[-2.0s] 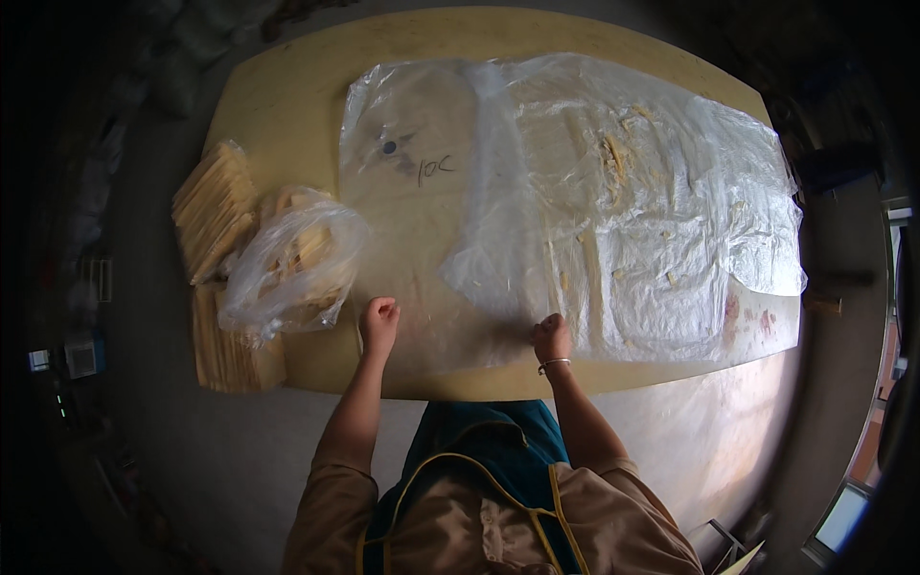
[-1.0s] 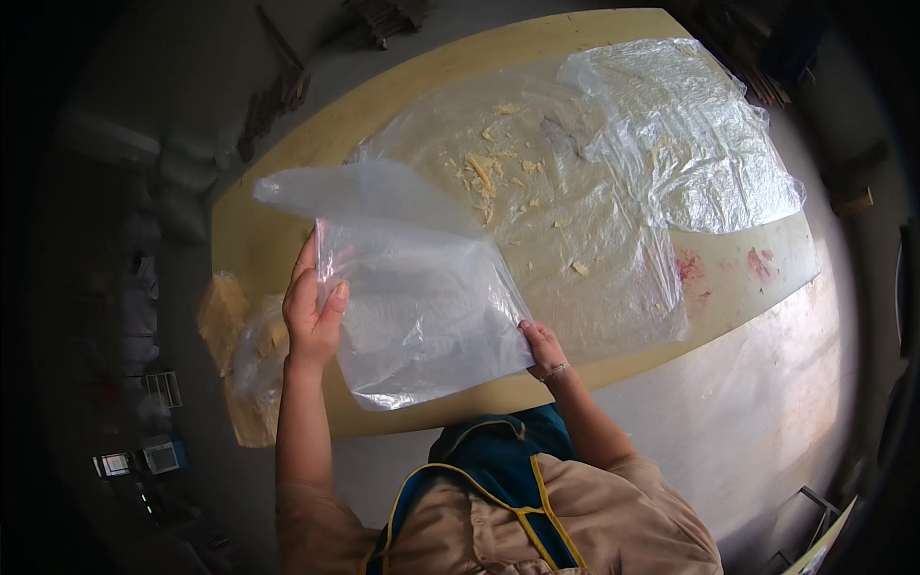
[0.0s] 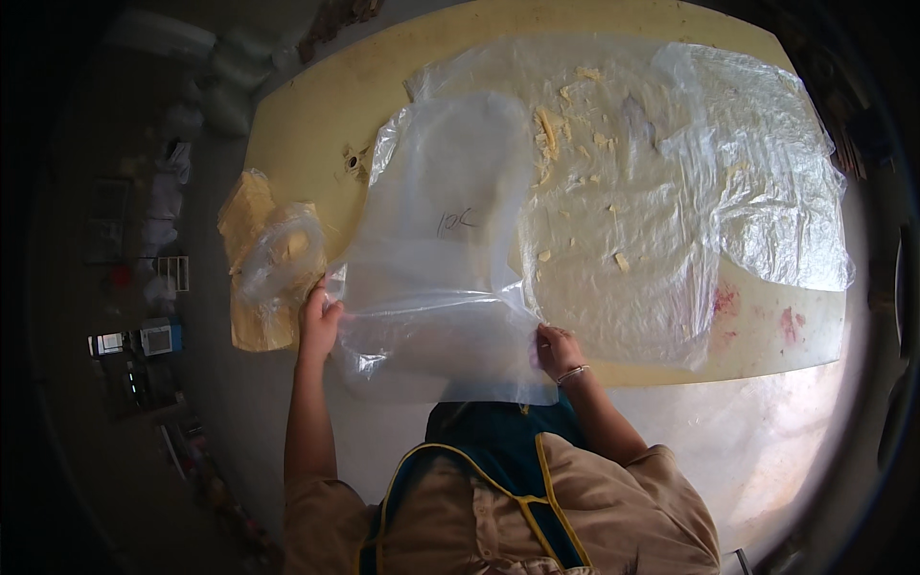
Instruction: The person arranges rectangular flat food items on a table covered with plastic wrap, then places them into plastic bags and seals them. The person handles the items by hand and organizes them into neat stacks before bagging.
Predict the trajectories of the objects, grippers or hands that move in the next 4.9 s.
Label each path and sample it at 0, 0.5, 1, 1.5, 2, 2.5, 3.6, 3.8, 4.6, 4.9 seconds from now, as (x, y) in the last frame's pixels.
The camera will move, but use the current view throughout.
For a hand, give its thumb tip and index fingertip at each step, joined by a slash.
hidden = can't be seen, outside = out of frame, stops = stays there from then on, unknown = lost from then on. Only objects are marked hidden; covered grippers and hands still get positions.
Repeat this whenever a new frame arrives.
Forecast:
clear plastic bag marked 10C: (443, 252) (439, 263) (439, 252) (383, 255) (378, 249) (350, 243) (318, 237) stops
large translucent plastic sheet: (604, 201) (604, 201) (604, 201) (604, 201) (604, 201) (597, 197) (578, 199) (591, 198) (599, 205) (594, 207)
left hand: (338, 305)/(331, 279) (332, 315)/(330, 298) (335, 326)/(331, 331) (308, 351)/(290, 344) (367, 338)/(361, 327) (349, 302)/(350, 305) (410, 207)/(436, 207) (470, 199)/(460, 187) (430, 170)/(456, 174) (447, 135)/(450, 124)
right hand: (539, 325)/(533, 336) (531, 313)/(527, 319) (539, 321)/(535, 327) (431, 319)/(431, 314) (408, 328)/(393, 311) (451, 319)/(452, 304) (499, 351)/(498, 347) (520, 353)/(522, 351) (519, 385)/(518, 380) (515, 388)/(519, 385)

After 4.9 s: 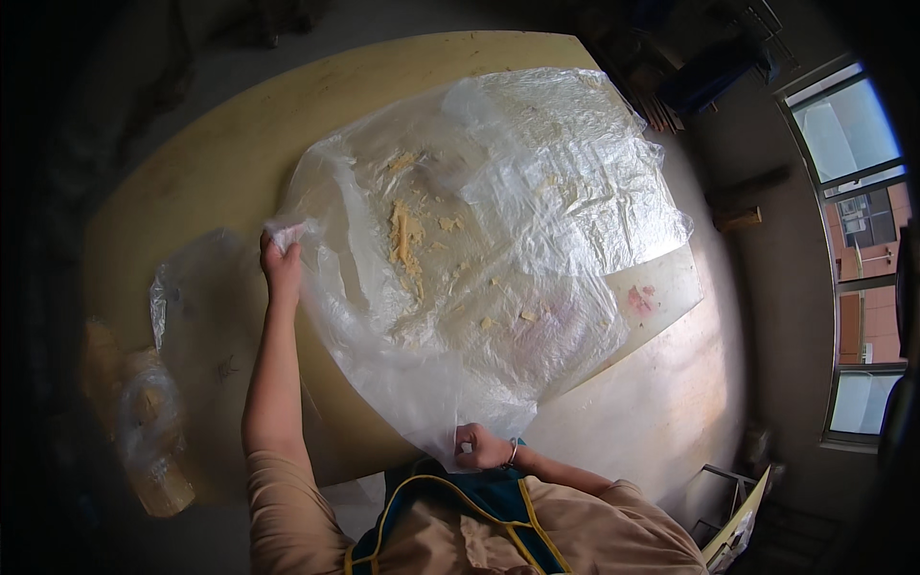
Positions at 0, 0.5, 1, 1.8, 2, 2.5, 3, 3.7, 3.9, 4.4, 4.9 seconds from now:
large translucent plastic sheet: (446, 273) (402, 269) (392, 285) (371, 279) (349, 279) (362, 291) (374, 280) (361, 289) stops
thin crinkled plastic sheet: (582, 170) (582, 170) (582, 170) (582, 170) (582, 170) (582, 170) (582, 170) (596, 175) (599, 183) (483, 252) (261, 382)
left hand: (295, 243)/(297, 231) (234, 317)/(214, 296) (346, 463)/(313, 452) (226, 422)/(236, 419) (225, 444)/(234, 440) (267, 474)/(269, 473) (439, 425)/(415, 396) (540, 251)/(537, 256) (519, 251)/(517, 249) (288, 374)/(282, 365) (71, 402)/(76, 382)
right hand: (455, 461)/(455, 457) (399, 458)/(392, 451) (535, 359)/(558, 343) (532, 205)/(538, 196) (529, 269)/(515, 227) (560, 362)/(552, 363) (553, 284)/(557, 263) (570, 270)/(568, 267) (569, 283)/(566, 276) (543, 328)/(535, 286) (428, 346)/(425, 316)

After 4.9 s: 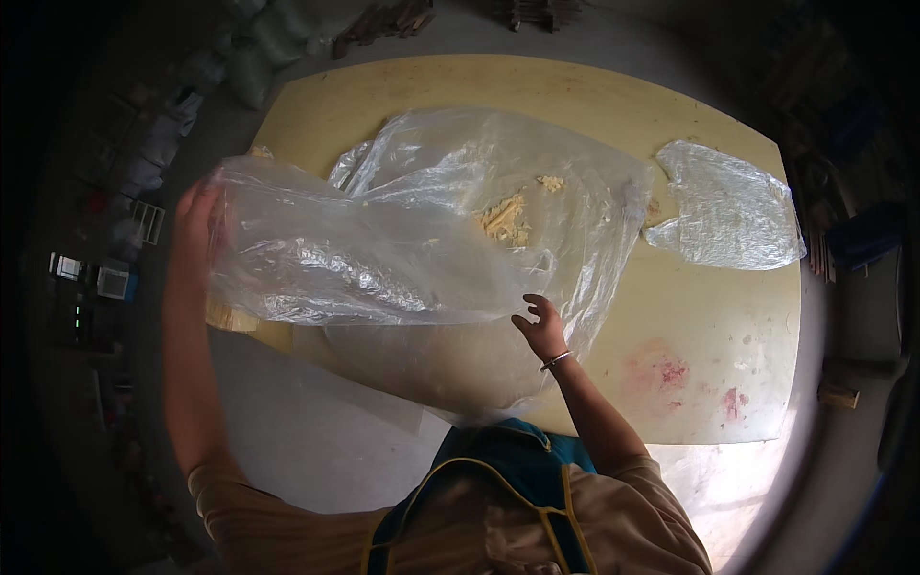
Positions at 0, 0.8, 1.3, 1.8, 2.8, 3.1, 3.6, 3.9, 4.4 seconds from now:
thin crinkled plastic sheet: (359, 252) (324, 177) (385, 96) (437, 56) (447, 74) (424, 73) (416, 80) (415, 66) (517, 105)
left hand: (215, 186)/(226, 179) (200, 102)/(203, 114) (159, 19)/(140, 48) unknown
right hand: (514, 322)/(527, 299) outside outside unknown

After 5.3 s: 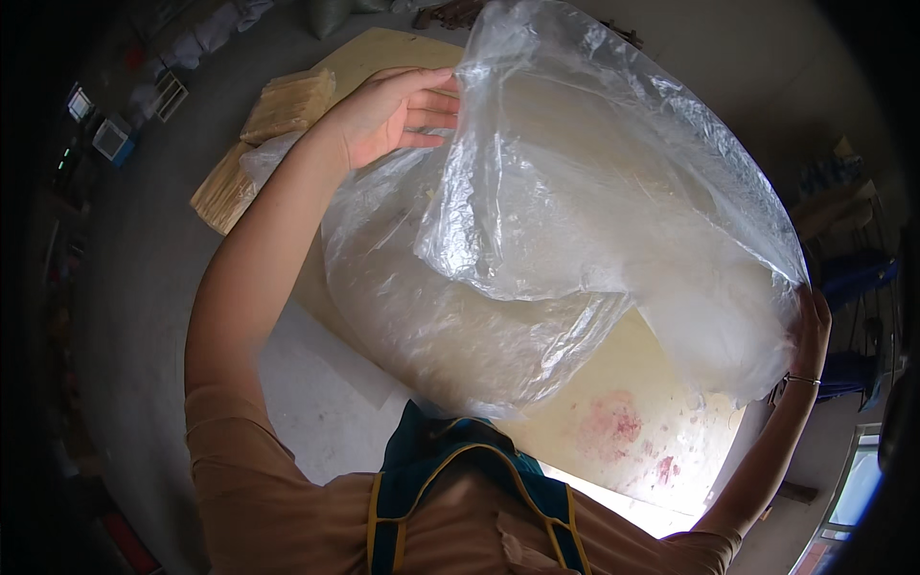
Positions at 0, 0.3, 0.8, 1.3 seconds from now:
thin crinkled plastic sheet: (611, 201) (696, 363) (693, 495) (691, 473)
left hand: (440, 71)/(457, 93) (416, 211)/(413, 213) stops
right hand: (803, 289)/(799, 288) (801, 435)/(796, 433) (771, 544)/(762, 550) (781, 505)/(780, 504)

